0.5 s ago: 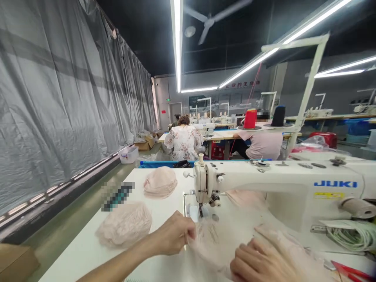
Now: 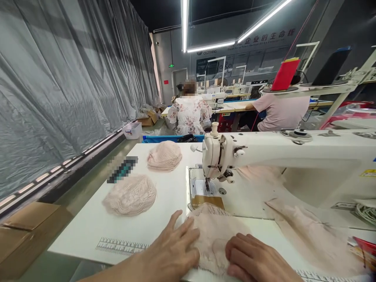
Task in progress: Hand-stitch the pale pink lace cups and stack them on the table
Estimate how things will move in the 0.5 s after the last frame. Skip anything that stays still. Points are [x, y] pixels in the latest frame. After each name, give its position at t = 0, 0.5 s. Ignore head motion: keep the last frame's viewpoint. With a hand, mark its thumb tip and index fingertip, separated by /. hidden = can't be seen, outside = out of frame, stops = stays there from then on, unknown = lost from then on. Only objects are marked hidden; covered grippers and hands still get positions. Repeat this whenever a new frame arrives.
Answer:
left hand: [200, 257]/[193, 258] [207, 259]/[204, 271]

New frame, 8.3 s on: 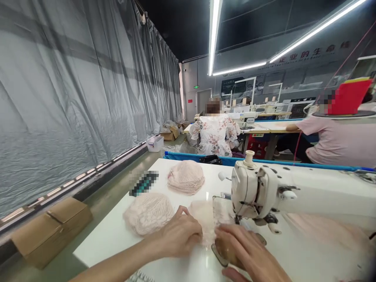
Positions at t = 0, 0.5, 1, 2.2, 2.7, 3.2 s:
pale pink lace cup with mesh lining: [204, 221] outside outside outside hidden outside
left hand: [192, 238]/[196, 246] outside unknown
right hand: [227, 262]/[210, 232] outside unknown

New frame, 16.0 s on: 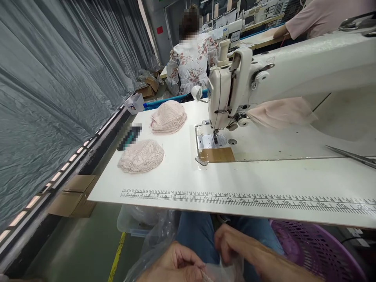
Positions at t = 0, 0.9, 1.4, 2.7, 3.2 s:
pale pink lace cup with mesh lining: [222, 273] [200, 267] [207, 274] [213, 274] [214, 275]
left hand: [196, 272]/[199, 266] outside/[199, 270] [204, 278]/[201, 275] outside/[207, 281] outside
right hand: outside/[219, 262] [222, 279]/[220, 278] outside outside outside

